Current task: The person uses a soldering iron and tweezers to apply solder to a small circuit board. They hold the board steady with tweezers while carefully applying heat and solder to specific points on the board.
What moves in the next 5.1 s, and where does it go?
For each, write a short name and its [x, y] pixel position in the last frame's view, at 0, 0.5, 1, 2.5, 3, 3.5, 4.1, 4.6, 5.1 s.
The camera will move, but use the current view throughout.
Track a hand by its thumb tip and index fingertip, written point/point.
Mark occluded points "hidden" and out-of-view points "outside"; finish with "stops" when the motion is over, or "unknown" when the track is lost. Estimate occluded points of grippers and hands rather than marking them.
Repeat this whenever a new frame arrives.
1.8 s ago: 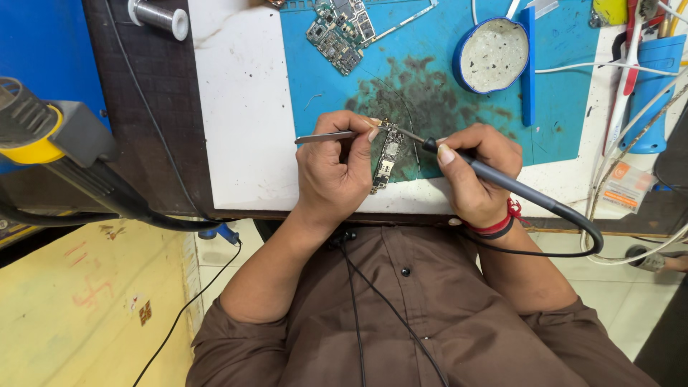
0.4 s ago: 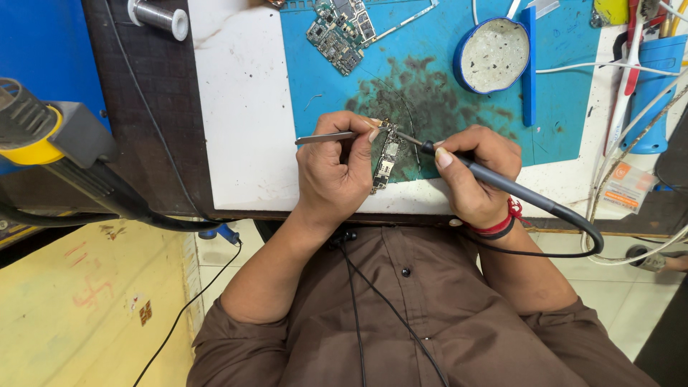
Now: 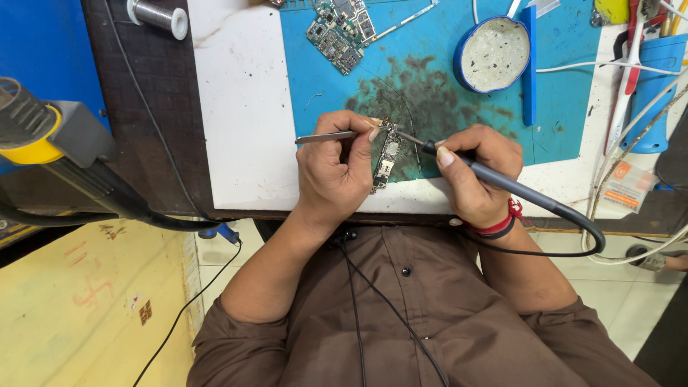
grey soldering iron: [486, 173] [475, 185] [466, 192] [478, 195] [485, 201] [488, 199] [482, 198] [477, 194] [460, 202]
metal tweezers: [339, 135] [330, 148] [321, 155] [325, 156] [332, 160] [330, 155] [319, 151] [307, 147] [284, 155]
small narrow circuit board: [387, 157] [379, 170] [370, 177] [375, 178] [382, 181] [381, 179] [372, 175] [364, 172] [343, 180]
left hand: [372, 129]/[362, 125] [366, 142]/[357, 138] [356, 149]/[346, 145] [362, 151]/[352, 147] [364, 154]/[354, 150] [368, 148]/[358, 144] unknown
right hand: [444, 151]/[444, 150] [438, 163]/[438, 162] [428, 169]/[429, 167] [437, 170]/[438, 169] [441, 174]/[442, 174] [446, 171]/[447, 172] [439, 170]/[439, 168] [433, 165]/[434, 164] [415, 169]/[416, 169]

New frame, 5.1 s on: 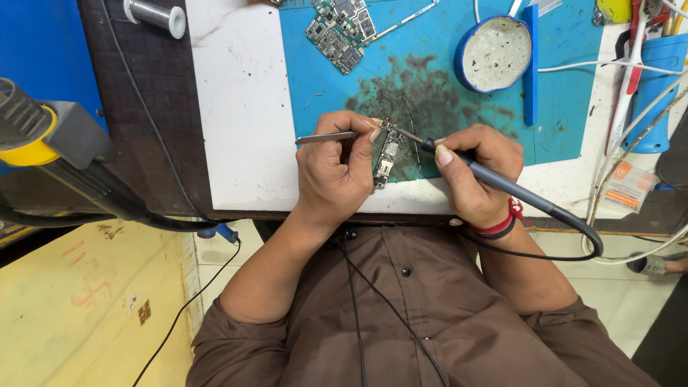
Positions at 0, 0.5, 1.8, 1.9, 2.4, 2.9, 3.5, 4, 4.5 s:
grey soldering iron: [483, 173] [472, 185] [435, 220] [459, 219] [491, 221] [505, 199] [504, 190] [497, 192] [512, 194]
metal tweezers: [339, 135] [319, 143] [328, 201] [338, 195] [378, 155] [398, 138] [397, 128] [393, 131] [408, 135]
small narrow circuit board: [387, 156] [370, 165] [398, 187] [404, 192] [411, 158] [430, 146] [431, 137] [426, 140] [441, 144]
left hand: [375, 126]/[366, 122] [359, 139]/[349, 136] [344, 193]/[332, 185] [360, 188]/[348, 181] [405, 152]/[397, 147] [424, 137]/[416, 136] [425, 128]/[419, 126] [419, 130]/[412, 129] [434, 135]/[429, 134]
right hand: [445, 147]/[445, 147] [437, 160]/[438, 161] [407, 200]/[427, 181] [427, 207]/[457, 174] [464, 194]/[469, 191] [470, 172]/[476, 174] [468, 162]/[475, 165] [463, 163]/[470, 166] [477, 167]/[484, 170]

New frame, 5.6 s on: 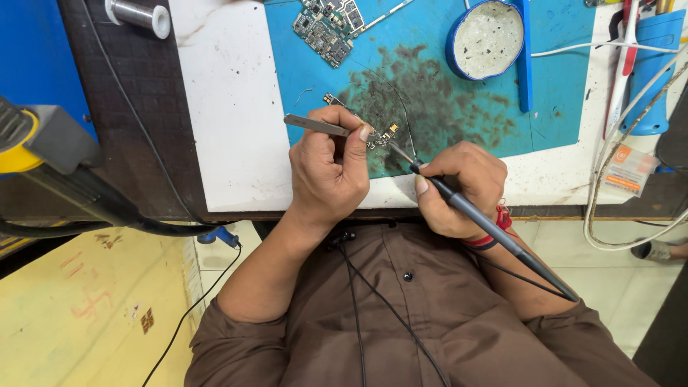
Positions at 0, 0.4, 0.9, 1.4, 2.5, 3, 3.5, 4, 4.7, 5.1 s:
grey soldering iron: [463, 204] [463, 203] [458, 203] [455, 209] [454, 216] [456, 221] [456, 213] [450, 215] stops
metal tweezers: [330, 129] [333, 129] [331, 129] [328, 135] [329, 144] stops
small narrow circuit board: [375, 137] [376, 137] [373, 138] [371, 144] [371, 153] stops
left hand: [365, 126]/[353, 121] [366, 126]/[356, 121] [362, 126]/[353, 123] [360, 132]/[350, 130] [362, 141]/[353, 140] stops
right hand: [422, 176]/[432, 170] [418, 176]/[430, 168] [417, 176]/[426, 171] [415, 183]/[425, 176] [412, 188]/[423, 183] [415, 191]/[426, 188] [419, 182]/[435, 173] [410, 187]/[420, 181] [404, 186]/[414, 181] [404, 187]/[414, 181]

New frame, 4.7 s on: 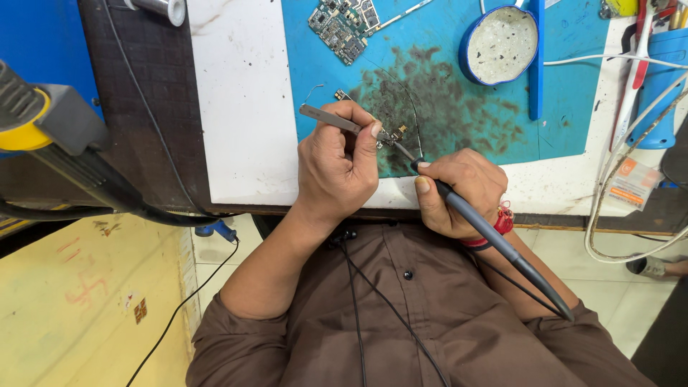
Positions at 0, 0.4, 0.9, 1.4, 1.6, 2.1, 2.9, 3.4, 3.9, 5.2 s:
grey soldering iron: [459, 205] [458, 207] [459, 212] [461, 215] [461, 214] [461, 216] [459, 220] stops
metal tweezers: [343, 123] [342, 125] [344, 131] [346, 132] [346, 132] [346, 133] [345, 139] stops
small narrow circuit board: [385, 135] [384, 137] [386, 142] [388, 145] [388, 145] [388, 145] [386, 151] stops
left hand: [375, 122]/[365, 122] [375, 123]/[365, 124] [377, 130]/[367, 130] [378, 132]/[369, 132] [379, 131]/[369, 131] [378, 132]/[369, 133] [376, 138]/[367, 138] stops
right hand: [418, 174]/[428, 168] [417, 174]/[428, 169] [421, 180]/[429, 175] [421, 184]/[431, 179] [422, 182]/[433, 178] [421, 184]/[431, 180] [419, 188]/[430, 183] stops

